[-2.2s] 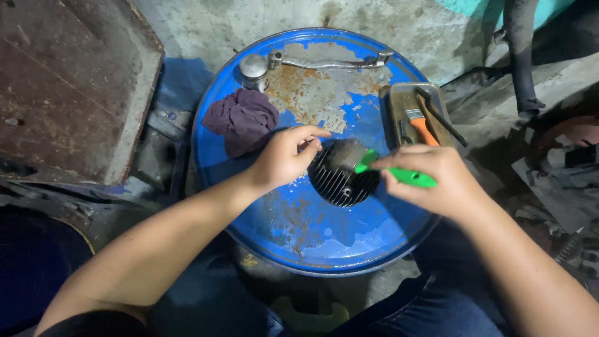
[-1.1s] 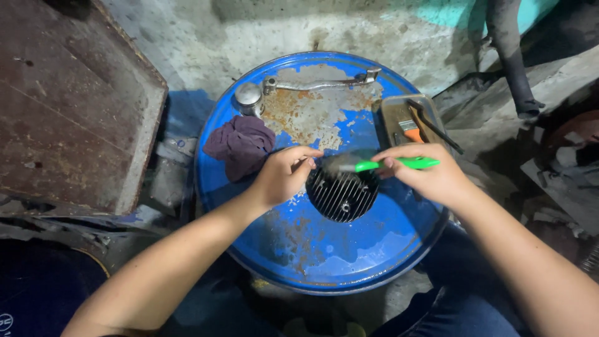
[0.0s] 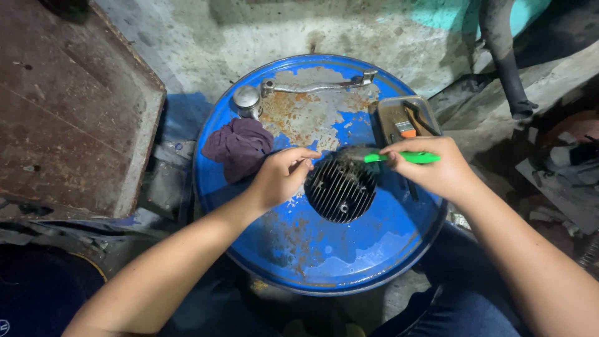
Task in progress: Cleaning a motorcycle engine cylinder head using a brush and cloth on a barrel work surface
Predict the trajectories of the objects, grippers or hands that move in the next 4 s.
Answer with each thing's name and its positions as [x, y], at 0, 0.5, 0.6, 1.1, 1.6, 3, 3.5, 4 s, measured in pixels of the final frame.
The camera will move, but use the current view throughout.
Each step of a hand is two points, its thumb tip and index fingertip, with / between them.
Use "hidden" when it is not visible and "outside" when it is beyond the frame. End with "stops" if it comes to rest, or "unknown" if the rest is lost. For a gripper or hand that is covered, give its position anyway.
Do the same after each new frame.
green-handled paintbrush: [386, 157] [394, 157] [389, 163] [385, 163] [393, 160] [392, 167] [392, 165] [397, 150]
right hand: [391, 158]/[385, 154] [401, 142]/[401, 159] [389, 151]/[388, 167] [387, 164]/[385, 159] [398, 172]/[392, 161] [392, 175]/[391, 168] [393, 173]/[389, 165] [399, 158]/[397, 153]

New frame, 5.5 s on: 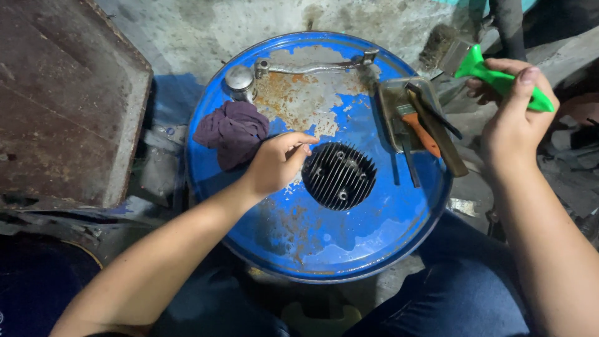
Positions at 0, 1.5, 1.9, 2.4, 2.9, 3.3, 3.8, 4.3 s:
green-handled paintbrush: [487, 73] [438, 88] [435, 97] [393, 142] [389, 141] [392, 134] [394, 133] [395, 138]
right hand: [533, 69]/[491, 68] [448, 86]/[438, 83] [453, 86]/[449, 94] [389, 131]/[397, 139] [384, 126]/[399, 137] [387, 117]/[399, 131] [392, 111]/[399, 130] [393, 115]/[403, 134]

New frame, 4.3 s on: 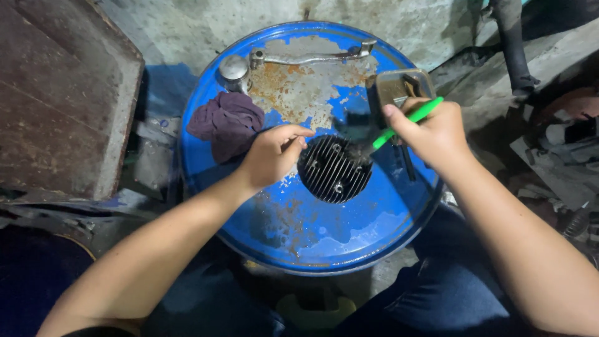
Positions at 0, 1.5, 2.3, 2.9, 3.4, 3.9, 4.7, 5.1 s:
green-handled paintbrush: [391, 132] [402, 133] [383, 143] [390, 146] [387, 146] [387, 144] [389, 147] [396, 141]
left hand: [303, 141]/[314, 135] [304, 141]/[315, 136] [302, 142]/[314, 137] [303, 141]/[315, 135] [320, 157]/[328, 146] [321, 202]/[341, 168] stops
right hand: [389, 108]/[399, 128] [397, 113]/[409, 130] [372, 132]/[396, 137] [381, 130]/[406, 143] [376, 133]/[398, 143] [377, 130]/[399, 139] [376, 141]/[393, 142] [388, 125]/[401, 136]

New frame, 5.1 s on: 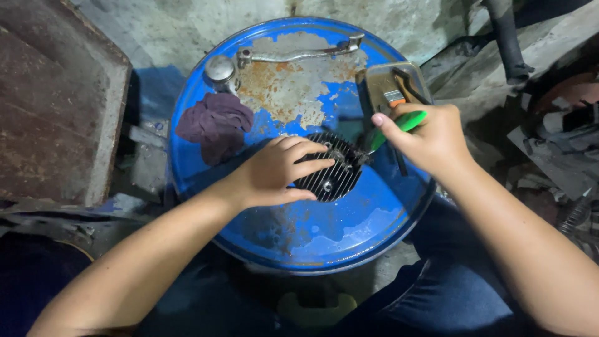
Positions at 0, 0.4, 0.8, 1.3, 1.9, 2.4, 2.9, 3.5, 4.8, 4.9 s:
green-handled paintbrush: [386, 135] [386, 137] [388, 136] [384, 135] [383, 136] [379, 136] [371, 136] [382, 133] [383, 134] [388, 131]
right hand: [377, 119]/[391, 130] [381, 120]/[393, 131] [384, 120]/[394, 130] [374, 118]/[389, 129] [375, 115]/[390, 130] [369, 121]/[388, 131] [362, 131]/[379, 131] [376, 116]/[389, 131] [379, 114]/[394, 133] [383, 113]/[396, 132]

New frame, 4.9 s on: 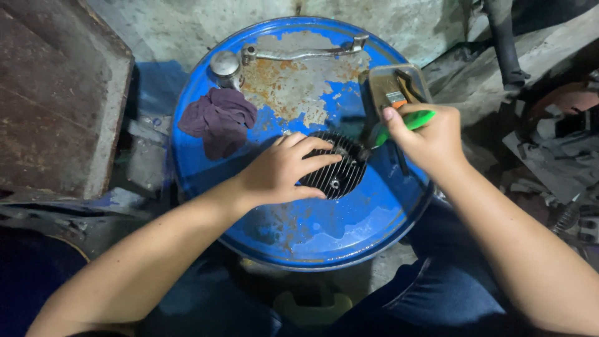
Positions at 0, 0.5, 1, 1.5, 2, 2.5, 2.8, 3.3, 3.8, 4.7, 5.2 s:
green-handled paintbrush: [391, 132] [389, 146] [393, 144] [399, 139] [392, 144] [393, 142] [397, 143] [392, 160] [393, 160] [392, 163] [403, 150]
right hand: [388, 114]/[399, 133] [374, 131]/[389, 145] [386, 129]/[394, 146] [396, 119]/[402, 136] [384, 131]/[391, 140] [387, 126]/[394, 141] [394, 132]/[400, 148] [384, 138]/[396, 162] [387, 140]/[388, 158] [383, 151]/[386, 160] [399, 133]/[400, 147]

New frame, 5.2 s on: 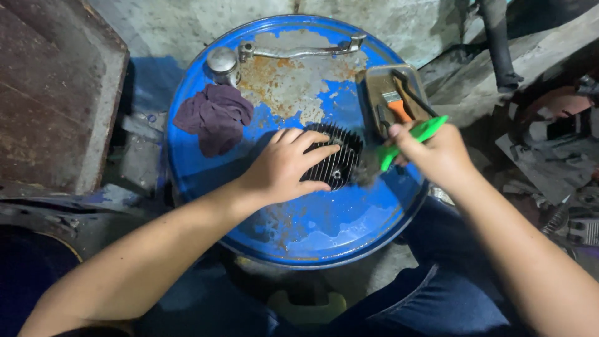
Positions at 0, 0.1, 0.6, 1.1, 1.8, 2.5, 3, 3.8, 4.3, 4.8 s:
green-handled paintbrush: [398, 150] [401, 146] [381, 169] [400, 150] [385, 161] [397, 148] [399, 142] [398, 150] [391, 156] [400, 145]
right hand: [394, 133]/[395, 147] [401, 123]/[397, 142] [374, 153]/[377, 163] [398, 133]/[396, 149] [380, 146]/[382, 160] [396, 131]/[396, 144] [394, 125]/[394, 147] [395, 132]/[396, 153] [388, 137]/[389, 152] [397, 126]/[397, 140]

